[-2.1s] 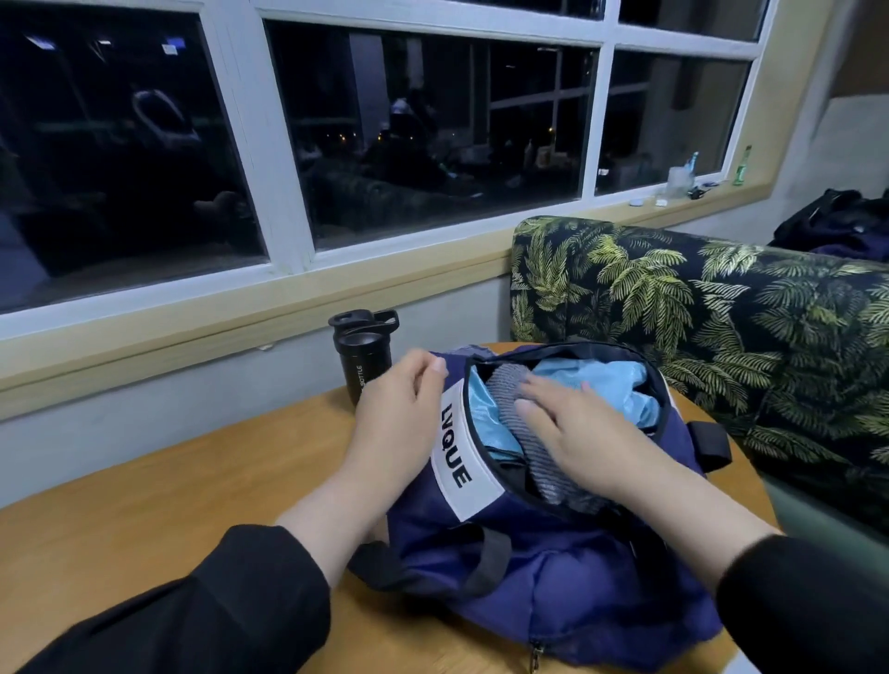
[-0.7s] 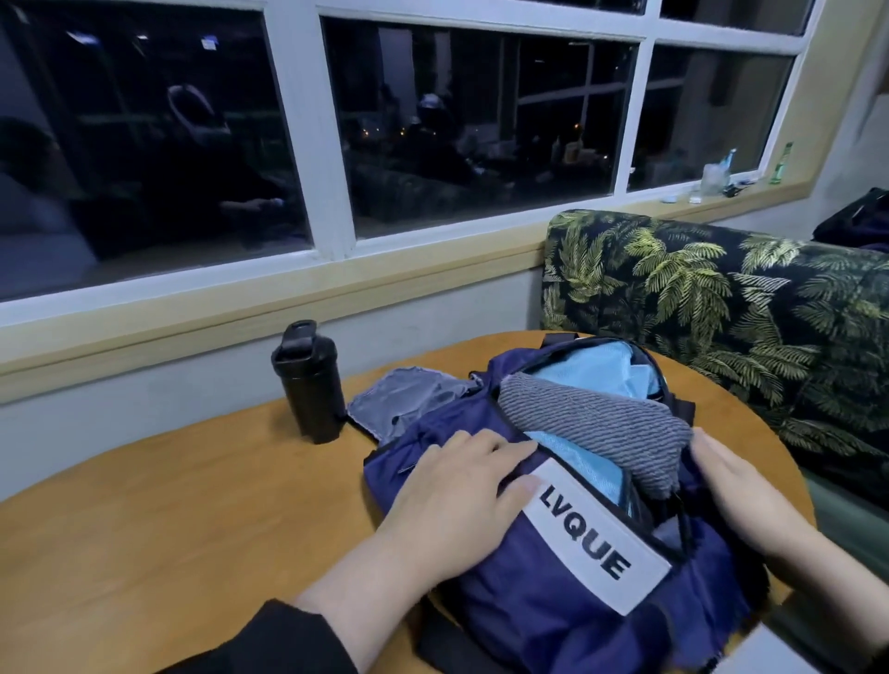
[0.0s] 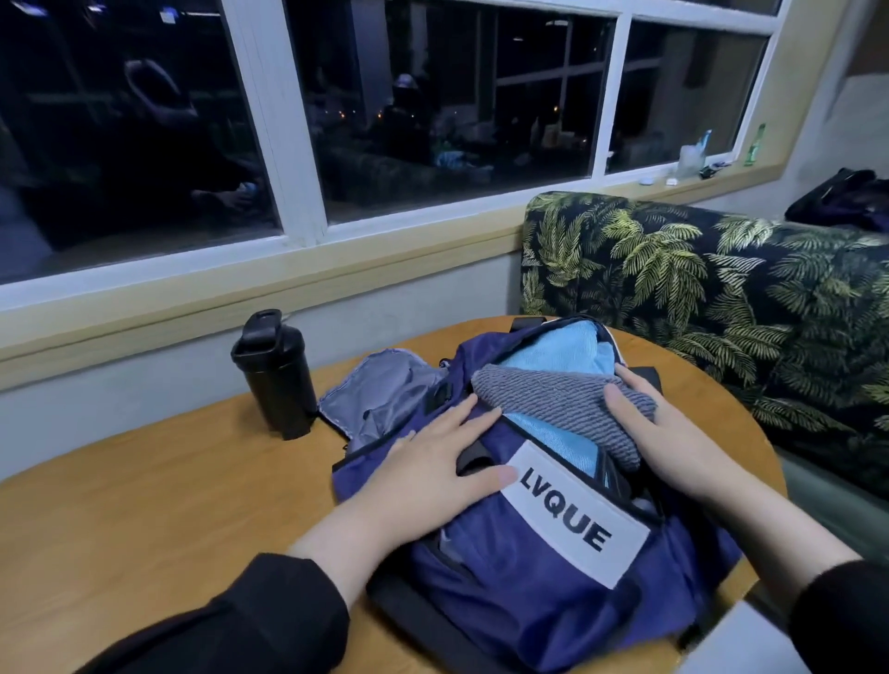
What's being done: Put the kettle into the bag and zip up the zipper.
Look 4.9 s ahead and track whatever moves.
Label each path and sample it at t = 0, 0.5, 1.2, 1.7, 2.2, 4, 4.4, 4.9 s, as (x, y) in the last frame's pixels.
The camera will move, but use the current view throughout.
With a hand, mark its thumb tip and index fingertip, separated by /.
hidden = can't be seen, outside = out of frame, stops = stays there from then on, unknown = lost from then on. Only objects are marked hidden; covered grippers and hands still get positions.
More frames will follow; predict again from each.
purple duffel bag: (535, 493) (548, 483) (523, 488) (437, 537) (419, 517) (366, 516) (363, 529) (385, 525)
black shaker bottle (kettle): (276, 377) (276, 377) (276, 377) (276, 377) (276, 377) (356, 464) (262, 530) (239, 554)
left hand: (520, 472)/(505, 404) (510, 428)/(519, 414) (364, 541)/(364, 528) outside/(281, 663) (192, 481)/(147, 444) (403, 507)/(378, 444) (287, 534)/(301, 484) (160, 571)/(155, 519)
right hand: (603, 379)/(607, 356) (497, 414)/(519, 365) (510, 453)/(499, 420) (393, 459)/(410, 474) (295, 550)/(338, 484) (283, 386)/(276, 347) (270, 420)/(277, 380) (270, 417)/(293, 368)

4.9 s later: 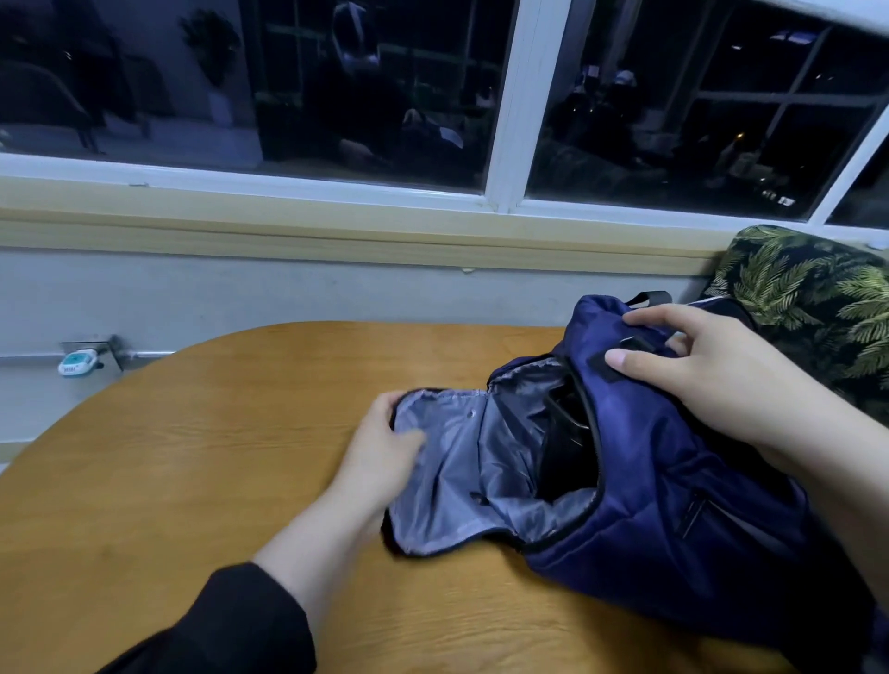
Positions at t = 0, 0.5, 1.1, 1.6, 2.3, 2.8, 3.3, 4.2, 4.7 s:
purple duffel bag: (667, 479) (692, 488) (676, 485) (680, 489) (705, 504) (708, 506) (706, 508) (765, 539) (696, 504)
left hand: (422, 438)/(423, 397) (549, 425)/(559, 412) (487, 476)/(513, 457) (519, 529)/(510, 552) (551, 489)/(549, 541) (545, 541)/(523, 543) (539, 565)/(492, 570) (587, 431)/(548, 462) (507, 346)/(500, 377)
right hand: (607, 349)/(616, 316) (620, 359)/(646, 322) (555, 500)/(541, 453) (557, 444)/(551, 456) (586, 424)/(607, 426) (545, 578)/(549, 576) (522, 571)/(559, 594) (565, 456)/(598, 463) (526, 438)/(614, 451)

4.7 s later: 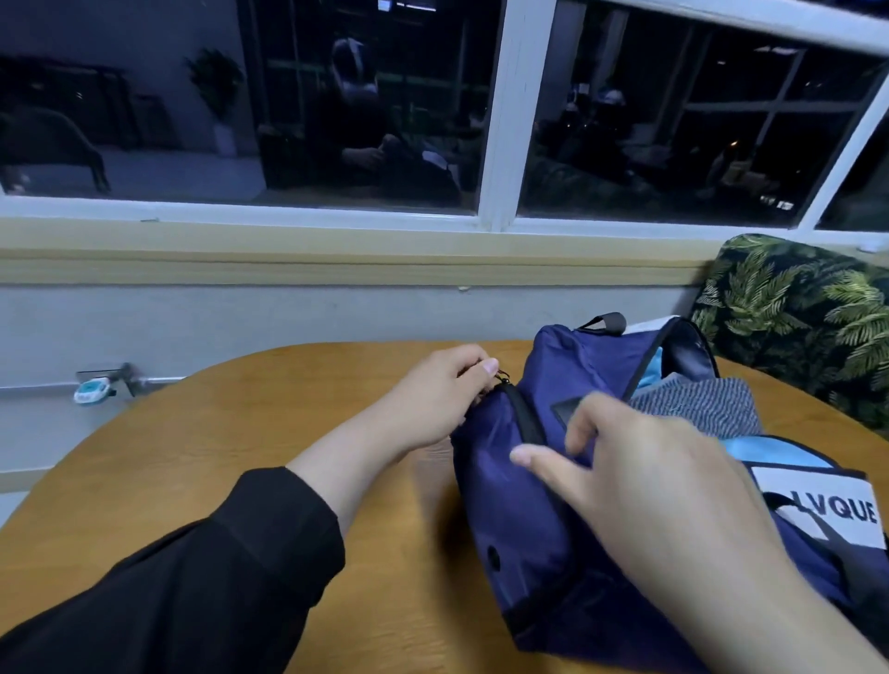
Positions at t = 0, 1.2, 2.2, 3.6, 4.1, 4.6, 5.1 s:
purple duffel bag: (660, 500) (656, 499) (680, 518) (624, 484) (543, 460) (521, 461) (522, 460)
left hand: (489, 361)/(485, 390) (505, 411)/(491, 386) (574, 419)/(570, 372) (605, 488)/(563, 481) (395, 368)/(428, 343) (591, 521)/(559, 527) (645, 552)/(623, 535)
right hand: (499, 444)/(581, 454) (627, 369)/(634, 393) (682, 519)/(769, 570) (750, 555)/(751, 556) (707, 511)/(687, 508) (605, 558)/(615, 544) (637, 578)/(642, 581)

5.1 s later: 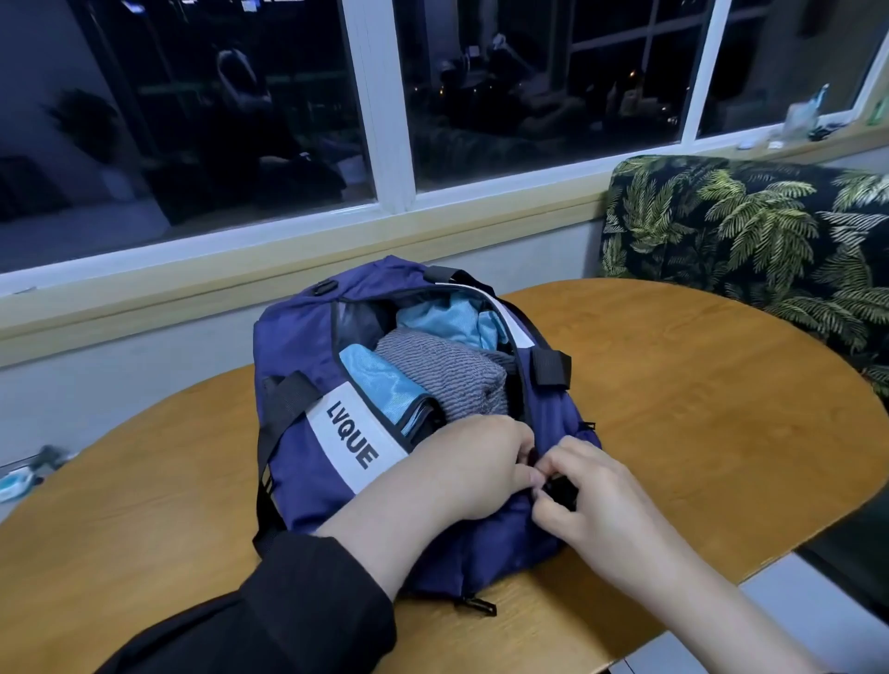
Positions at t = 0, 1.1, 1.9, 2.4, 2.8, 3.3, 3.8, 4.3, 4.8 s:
purple duffel bag: (417, 424) (410, 427) (398, 393) (408, 410) (391, 427) (395, 426) (390, 439) (390, 430) (344, 463)
left hand: (540, 473)/(523, 464) (495, 358)/(482, 389) (368, 299)/(361, 321) (321, 244)/(308, 243) (357, 527)/(357, 596) (389, 593)/(383, 619) (334, 628)/(356, 624) (330, 571)/(334, 561) (307, 566)/(312, 518)
right hand: (533, 498)/(540, 499) (509, 414)/(533, 430) (416, 380)/(462, 404) (399, 382)/(460, 406) (392, 383)/(439, 415) (436, 421)/(460, 490) (372, 601)/(366, 653) (366, 585)/(393, 630) (382, 600)/(441, 663)

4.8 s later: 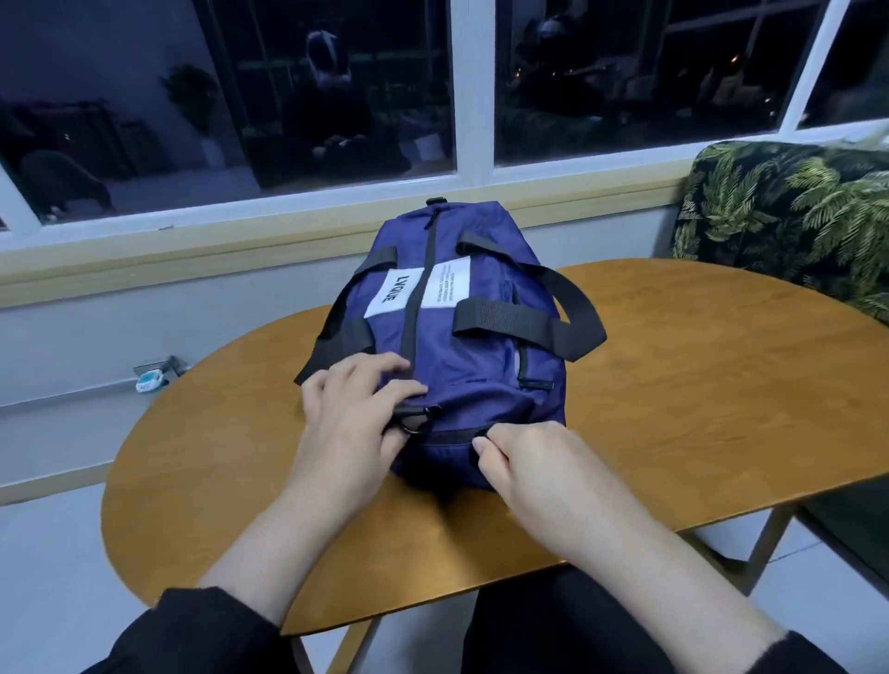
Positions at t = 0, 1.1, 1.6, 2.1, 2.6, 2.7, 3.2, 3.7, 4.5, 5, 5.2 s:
purple duffel bag: (451, 341) (438, 345) (433, 347) (403, 356) (402, 344) (398, 340) (398, 341) (389, 342) (411, 339) (417, 339) (418, 337)
left hand: (413, 417)/(421, 382) (394, 294)/(395, 279) (489, 446)/(444, 455) (321, 397)/(282, 409) (297, 348)/(304, 350) (268, 321)/(282, 328) (266, 331)/(288, 334) (271, 332)/(237, 298) (454, 349)/(449, 327) stops
right hand: (473, 434)/(516, 475) (473, 407)/(485, 393) (476, 415)/(510, 417) (467, 308)/(494, 313) (496, 256)/(498, 269) (505, 277)/(506, 304) (507, 270)/(507, 259) (528, 306)/(505, 315) (547, 408)/(555, 382) (579, 403)/(572, 392) (577, 398)/(569, 393)

